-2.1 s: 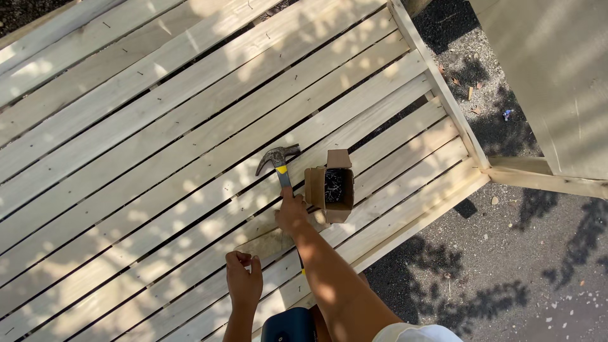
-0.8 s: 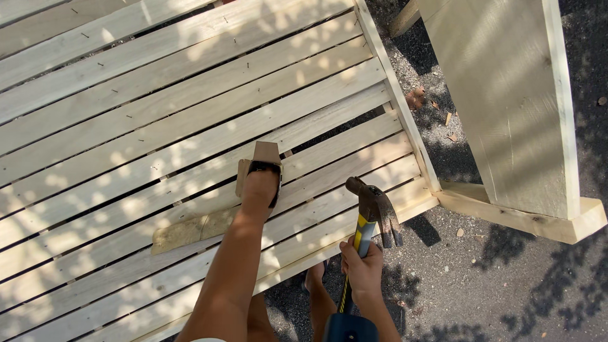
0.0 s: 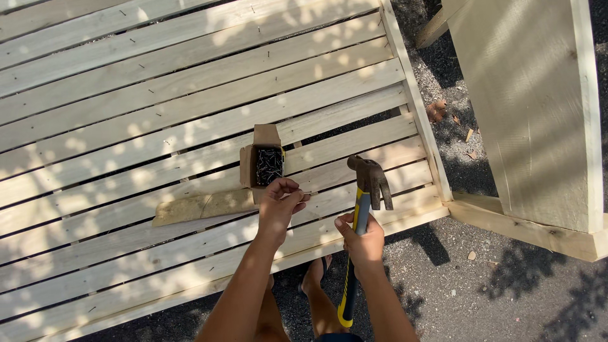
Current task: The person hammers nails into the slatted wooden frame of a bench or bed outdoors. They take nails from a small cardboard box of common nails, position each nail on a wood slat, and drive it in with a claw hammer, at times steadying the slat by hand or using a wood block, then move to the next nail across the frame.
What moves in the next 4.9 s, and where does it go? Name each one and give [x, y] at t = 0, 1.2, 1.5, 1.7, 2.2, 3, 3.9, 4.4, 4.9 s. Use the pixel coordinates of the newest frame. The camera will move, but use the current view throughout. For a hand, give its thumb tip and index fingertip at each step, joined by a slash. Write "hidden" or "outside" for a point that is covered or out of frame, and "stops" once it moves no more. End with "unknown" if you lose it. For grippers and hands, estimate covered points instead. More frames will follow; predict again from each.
claw hammer with yellow and black handle: [361, 226] [344, 225] [343, 226] [339, 226] [332, 219] [327, 214] [325, 208] [348, 214] [397, 234]
small steel nail: hidden hidden hidden hidden hidden hidden hidden [333, 201] [376, 211]
left hand: [300, 192]/[298, 187] [305, 183]/[304, 181] [302, 184]/[302, 183] [303, 183]/[302, 182] [306, 185]/[303, 183] [290, 197]/[295, 189] [270, 182]/[271, 179] [330, 203]/[333, 201] [379, 215]/[379, 208]
right hand: [338, 222]/[349, 224] [327, 226]/[333, 231] [325, 227]/[332, 232] [322, 223]/[328, 232] [329, 216]/[325, 232] [321, 212]/[320, 225] [325, 203]/[313, 221] [334, 203]/[336, 207] [385, 221]/[391, 223]

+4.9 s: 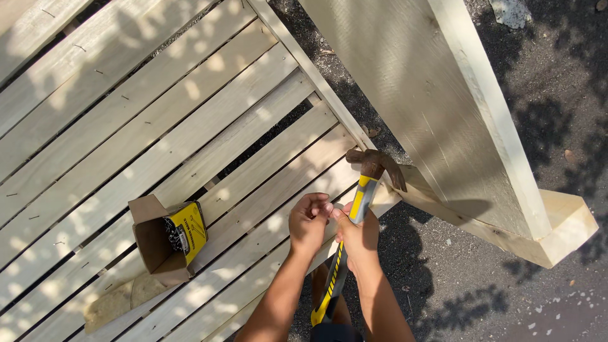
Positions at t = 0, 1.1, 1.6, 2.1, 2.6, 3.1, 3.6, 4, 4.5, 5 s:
claw hammer with yellow and black handle: [353, 220] [378, 196] [375, 195] [363, 184] [376, 182] [369, 181] [366, 173] [343, 191] [222, 220] [168, 213]
yellow cardboard box of nails: [171, 238] [171, 238] [171, 238] [171, 238] [171, 238] [171, 238] [171, 238] [171, 238] [144, 224] [94, 227]
tapered wood block: [123, 299] [123, 299] [123, 299] [123, 299] [123, 299] [123, 299] [123, 299] [123, 299] [114, 281] [98, 302]
small steel nail: [323, 204] [338, 137] [346, 143] [334, 128] [331, 126] [319, 113] [319, 113] [319, 113] hidden hidden
left hand: [330, 206]/[328, 197] [342, 139]/[339, 138] [345, 144]/[346, 142] [335, 143]/[331, 131] [340, 144]/[331, 133] [319, 139]/[306, 123] [322, 138]/[311, 122] [288, 158]/[276, 140] [157, 274]/[128, 253] [146, 283]/[124, 268]
right hand: [336, 212]/[344, 210] [359, 194]/[368, 199] [359, 190]/[363, 200] [361, 178]/[358, 196] [376, 180]/[367, 196] [364, 183]/[358, 198] [364, 179]/[359, 196] [329, 199]/[334, 208] [193, 222]/[216, 221] [151, 215]/[154, 213]

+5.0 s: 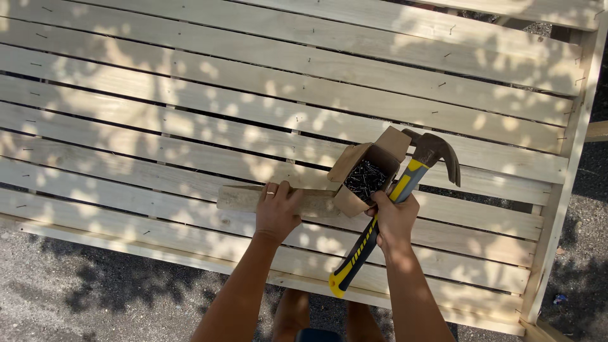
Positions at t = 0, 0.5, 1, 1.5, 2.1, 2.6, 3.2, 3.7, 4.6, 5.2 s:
claw hammer with yellow and black handle: [392, 204] [353, 123] [399, 231] [531, 340] outside outside outside outside [515, 339] [533, 313]
yellow cardboard box of nails: [369, 173] [331, 84] [327, 98] stops
tapered wood block: [274, 200] [212, 208] [262, 206] [409, 239] [447, 277] [459, 288] [466, 280] [470, 276] [459, 278] [471, 277]
left hand: [293, 215]/[299, 193] [225, 204]/[199, 198] [273, 209]/[257, 194] [417, 246]/[407, 229] [448, 277]/[449, 265] [458, 285]/[457, 277] [452, 272]/[459, 263] [453, 269]/[459, 258] [452, 279]/[455, 266] [461, 276]/[460, 265]
right hand: [376, 191]/[381, 193] [343, 98]/[347, 109] [384, 212]/[392, 222] [512, 315]/[518, 326] outside outside outside [501, 336]/[497, 339] [515, 315]/[513, 317] [527, 302]/[531, 302]

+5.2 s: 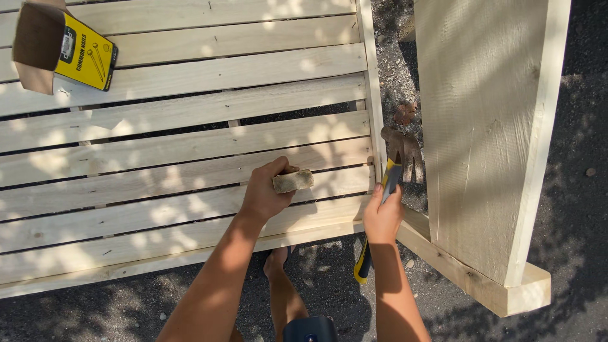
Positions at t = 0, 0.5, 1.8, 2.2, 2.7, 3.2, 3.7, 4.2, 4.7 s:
claw hammer with yellow and black handle: [386, 195] [380, 195] [374, 203] [376, 195] [371, 197] [357, 243] [334, 237] [380, 249] [351, 241]
tapered wood block: [294, 181] [291, 179] [290, 176] [290, 176] [289, 178] [207, 150] [255, 160] [297, 152] [303, 151]
left hand: [297, 185]/[289, 175] [298, 185]/[289, 172] [297, 183]/[291, 170] [297, 181]/[290, 171] [302, 179]/[290, 173] [238, 154]/[221, 143] [277, 175]/[269, 159] [311, 164]/[303, 150] [311, 168]/[306, 152]
right hand: [377, 187]/[384, 186] [371, 188]/[376, 187] [369, 181]/[376, 185] [371, 181]/[379, 181] [365, 176]/[372, 178] [354, 233]/[349, 244] [328, 223]/[327, 235] [349, 247]/[354, 243] [332, 251]/[342, 238]

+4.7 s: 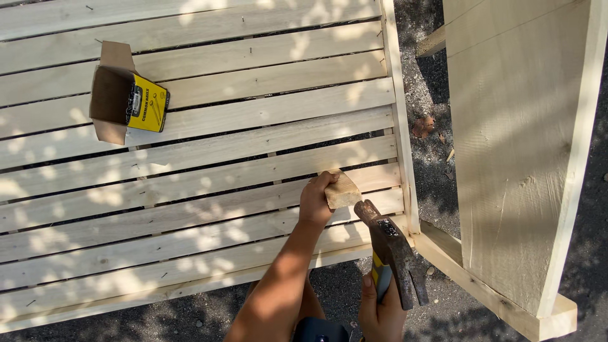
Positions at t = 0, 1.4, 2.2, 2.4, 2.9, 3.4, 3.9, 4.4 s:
claw hammer with yellow and black handle: [385, 268] [378, 240] [382, 244] [383, 252] [415, 232] [414, 223] [411, 197] [406, 194]
tapered wood block: [341, 189] [327, 165] [251, 103] [259, 103] stops
left hand: [340, 193]/[336, 179] [331, 151]/[327, 146] [243, 108]/[248, 113] [283, 134]/[283, 136] [375, 163]/[358, 139] stops
right hand: [369, 277]/[376, 264] [361, 246]/[369, 241] [373, 239]/[370, 247] [373, 246]/[370, 253] [408, 230]/[405, 238] [408, 221]/[405, 227] [399, 195]/[402, 198] [400, 187]/[404, 192]

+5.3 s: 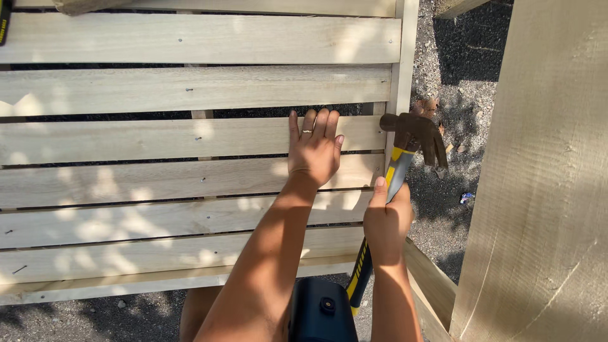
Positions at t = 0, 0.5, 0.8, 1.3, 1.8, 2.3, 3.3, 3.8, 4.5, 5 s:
claw hammer with yellow and black handle: [390, 190] [410, 192] [412, 186] [396, 191] [369, 200] [265, 175] [228, 148] [239, 151] [315, 184] [347, 194]
tapered wood block: [90, 5] [90, 5] [90, 5] [90, 5] [90, 5] [90, 5] outside outside outside outside
left hand: [340, 138]/[333, 112] [342, 138]/[335, 112] [342, 137]/[334, 108] [342, 135]/[334, 100] [320, 133]/[322, 103] [196, 125]/[187, 97] [144, 42]/outside [137, 44]/outside [186, 40]/[139, 16] [216, 20]/[180, 15]
right hand: [382, 183]/[383, 187] [387, 187]/[389, 192] [396, 183]/[397, 186] [389, 184]/[389, 188] [355, 179]/[356, 190] [257, 127]/[259, 148] [213, 90]/[225, 113] [222, 87]/[230, 112] [300, 159]/[303, 166] [329, 176]/[334, 183]

